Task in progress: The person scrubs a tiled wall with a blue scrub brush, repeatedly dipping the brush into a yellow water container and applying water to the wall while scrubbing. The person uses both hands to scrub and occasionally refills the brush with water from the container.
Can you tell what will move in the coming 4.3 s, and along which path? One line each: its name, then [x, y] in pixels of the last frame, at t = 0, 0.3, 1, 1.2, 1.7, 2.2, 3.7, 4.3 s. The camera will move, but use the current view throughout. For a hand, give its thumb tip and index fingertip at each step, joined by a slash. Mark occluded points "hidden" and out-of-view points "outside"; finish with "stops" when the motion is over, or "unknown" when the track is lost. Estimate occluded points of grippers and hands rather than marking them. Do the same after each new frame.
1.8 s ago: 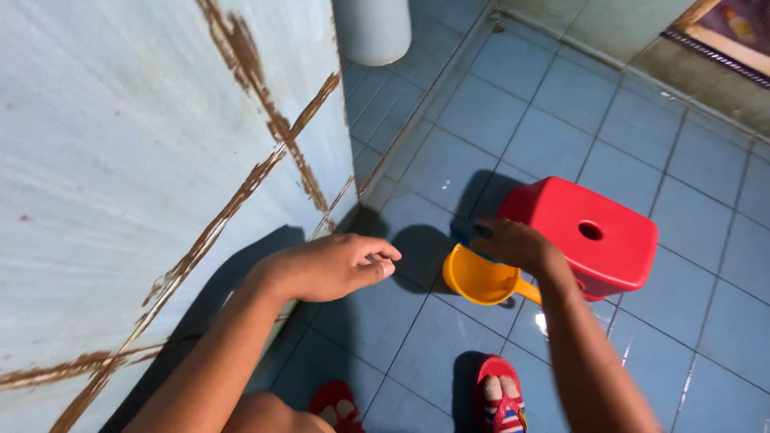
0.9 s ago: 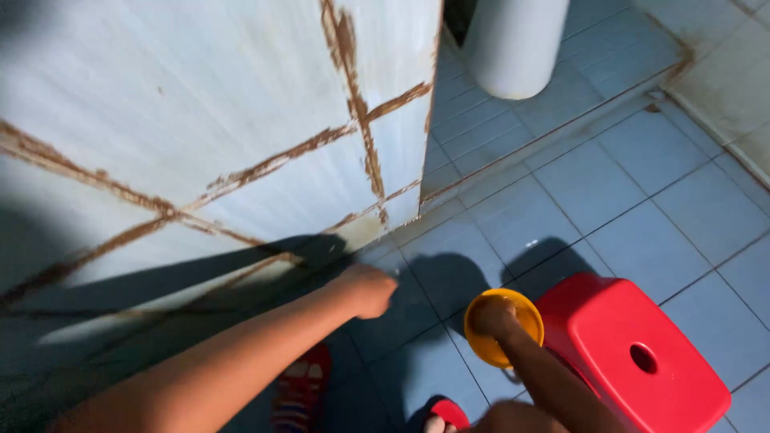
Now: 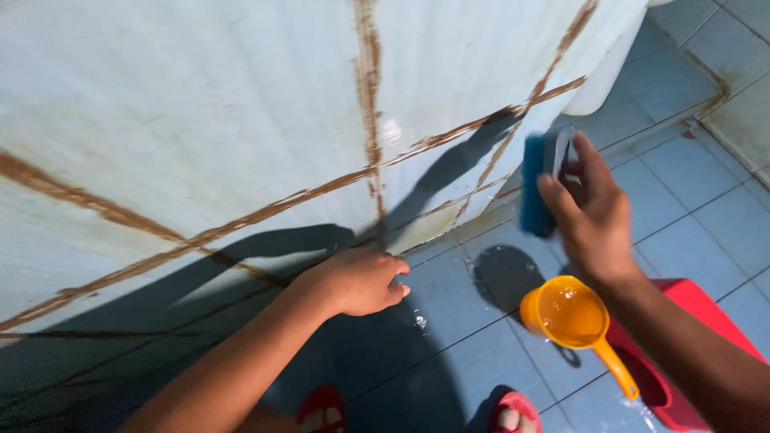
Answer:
blue scrub brush: [545, 180] [455, 181] [468, 192] [453, 207] [457, 209] [405, 256] [385, 265] [395, 260]
left hand: [403, 286]/[402, 272] [353, 314]/[361, 298] [356, 294]/[371, 283] [355, 300]/[369, 291] [345, 313]/[358, 298] [340, 292]/[353, 272] [338, 289]/[348, 271] [336, 291]/[345, 274]
right hand: [549, 179]/[579, 135] [453, 189]/[496, 178] [468, 198]/[498, 187] [451, 213]/[473, 200] [461, 213]/[470, 204] [410, 252]/[410, 254] [388, 266]/[398, 271] [400, 262]/[408, 267]

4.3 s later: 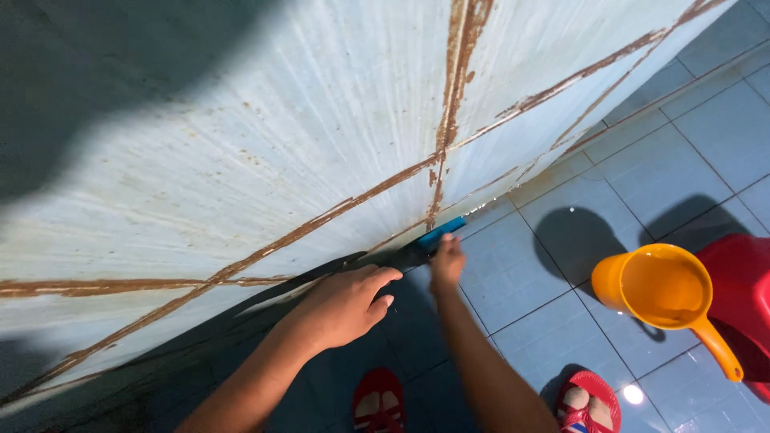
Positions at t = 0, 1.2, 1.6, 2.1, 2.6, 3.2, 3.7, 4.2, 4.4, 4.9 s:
blue scrub brush: [442, 233] [475, 204] [444, 230] [463, 211] [450, 225] [426, 239] [528, 172] [501, 193] [530, 171] [505, 188]
left hand: [389, 297]/[396, 271] [382, 290]/[388, 265] [379, 297]/[385, 273] [381, 294]/[387, 268] [370, 295]/[377, 271] [369, 299]/[374, 274] [386, 303]/[395, 284] [415, 295]/[434, 276] [425, 284]/[445, 265] [450, 267]/[470, 252]
right hand: [448, 236]/[456, 239] [482, 208]/[498, 209] [447, 228]/[465, 229] [462, 219]/[486, 218] [461, 217]/[464, 225] [423, 238]/[438, 243] [526, 176]/[549, 177] [507, 195]/[519, 196] [523, 183]/[552, 178] [503, 197]/[524, 194]

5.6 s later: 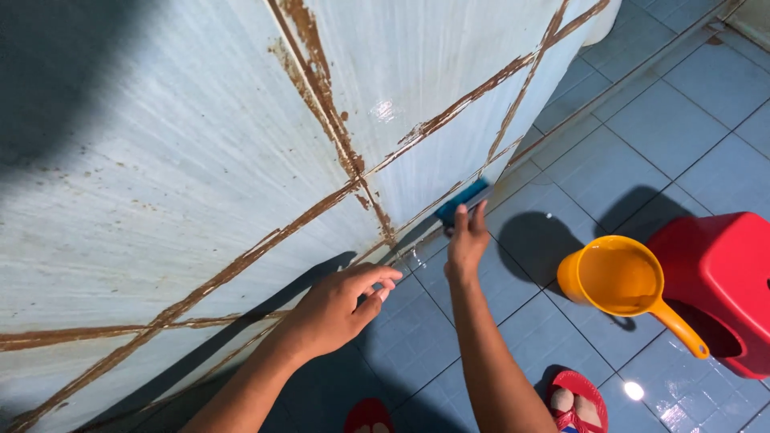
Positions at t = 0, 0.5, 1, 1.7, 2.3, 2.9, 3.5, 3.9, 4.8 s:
blue scrub brush: [463, 202] [427, 241] [451, 220] [424, 238] [434, 212] [436, 209] [432, 213] [413, 243] [427, 216]
left hand: [379, 293]/[399, 277] [380, 294]/[400, 279] [369, 299]/[388, 284] [355, 310]/[372, 291] [350, 314]/[363, 297] [348, 317]/[359, 298] [345, 313]/[356, 298] [341, 311]/[354, 295] [345, 327]/[360, 311]
right hand: [463, 208]/[485, 200] [430, 242]/[447, 240] [451, 223]/[461, 214] [427, 244]/[417, 249] [422, 228]/[461, 213] [422, 225]/[461, 214] [418, 224]/[458, 216] [406, 246]/[434, 240] [415, 233]/[452, 223]

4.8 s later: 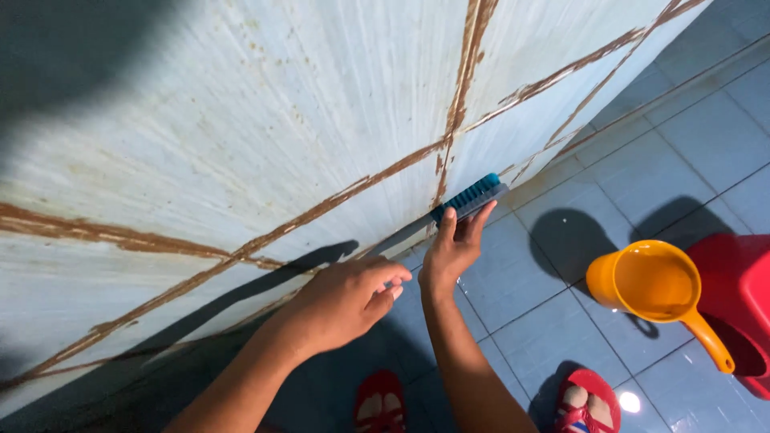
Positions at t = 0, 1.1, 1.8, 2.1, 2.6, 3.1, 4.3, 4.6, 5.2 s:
blue scrub brush: [469, 200] [498, 192] [637, 264] [624, 281] [614, 270] [479, 200] [484, 207] [442, 239] [472, 224]
left hand: [393, 292]/[406, 280] [402, 283]/[421, 260] [466, 280]/[484, 272] [492, 294]/[503, 290] [479, 294]/[488, 290] [446, 265]/[460, 251] [434, 287]/[444, 273] [444, 284]/[454, 270] [484, 263]/[493, 252]
right hand: [454, 215]/[492, 210] [492, 199]/[518, 197] [656, 260]/[643, 267] [637, 272]/[636, 281] [619, 272]/[615, 270] [460, 211]/[500, 199] [483, 208]/[505, 205] [455, 232]/[464, 231] [480, 215]/[487, 218]

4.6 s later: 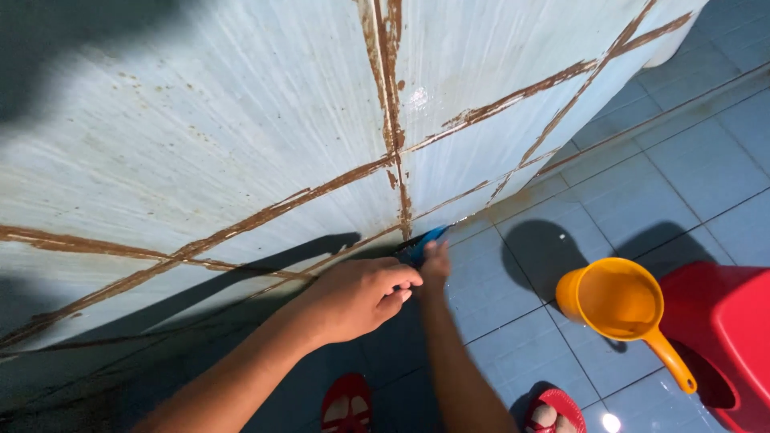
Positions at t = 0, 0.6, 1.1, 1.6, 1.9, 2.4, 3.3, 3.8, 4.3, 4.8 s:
blue scrub brush: [425, 244] [455, 232] [460, 225] [506, 201] [490, 212] [507, 204] [533, 157] [428, 205] [466, 170] [449, 185]
left hand: [403, 293]/[416, 280] [447, 274]/[459, 263] [462, 274]/[468, 266] [443, 274]/[452, 267] [447, 283]/[455, 273] [458, 267]/[466, 241] [420, 269]/[431, 235] [341, 284]/[362, 253] [335, 299]/[356, 273] [335, 290]/[356, 267]
right hand: [438, 238]/[448, 238] [463, 224]/[471, 227] [468, 220]/[482, 223] [512, 200]/[522, 194] [500, 209]/[512, 205] [518, 198]/[529, 198] [514, 166]/[562, 158] [410, 218]/[451, 208] [444, 196]/[496, 179] [432, 211]/[464, 192]

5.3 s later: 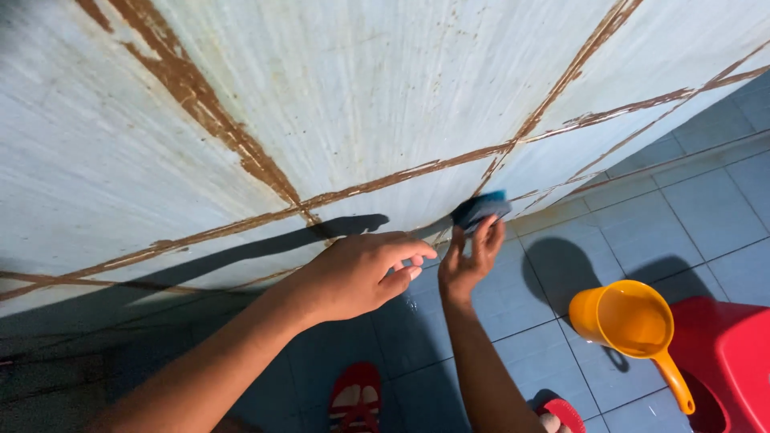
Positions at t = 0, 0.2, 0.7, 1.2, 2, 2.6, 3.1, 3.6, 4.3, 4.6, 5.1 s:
blue scrub brush: [481, 212] [515, 182] [479, 223] [468, 241] [542, 276] [591, 299] hidden hidden [577, 300] [620, 330] [591, 343]
yellow water dipper: [629, 319] [629, 319] [629, 319] [629, 319] [629, 319] [629, 319] [629, 319] [629, 319] [629, 319] [590, 305] [554, 292]
left hand: [410, 273]/[429, 257] [402, 269]/[422, 250] [409, 270]/[424, 254] [434, 267]/[447, 260] [480, 295]/[487, 291] [516, 259]/[528, 253] [525, 267]/[537, 263] [520, 258]/[530, 251] [486, 279]/[494, 277] [471, 301]/[481, 302] [456, 286]/[464, 285]
right hand: [459, 233]/[491, 218] [472, 197]/[528, 187] [454, 234]/[507, 216] [454, 261]/[486, 231] [559, 320]/[569, 314] [585, 290]/[590, 295] [572, 295]/[571, 302] [553, 301]/[570, 310] [568, 294]/[579, 277] [624, 317]/[635, 308] [576, 327]/[600, 316]

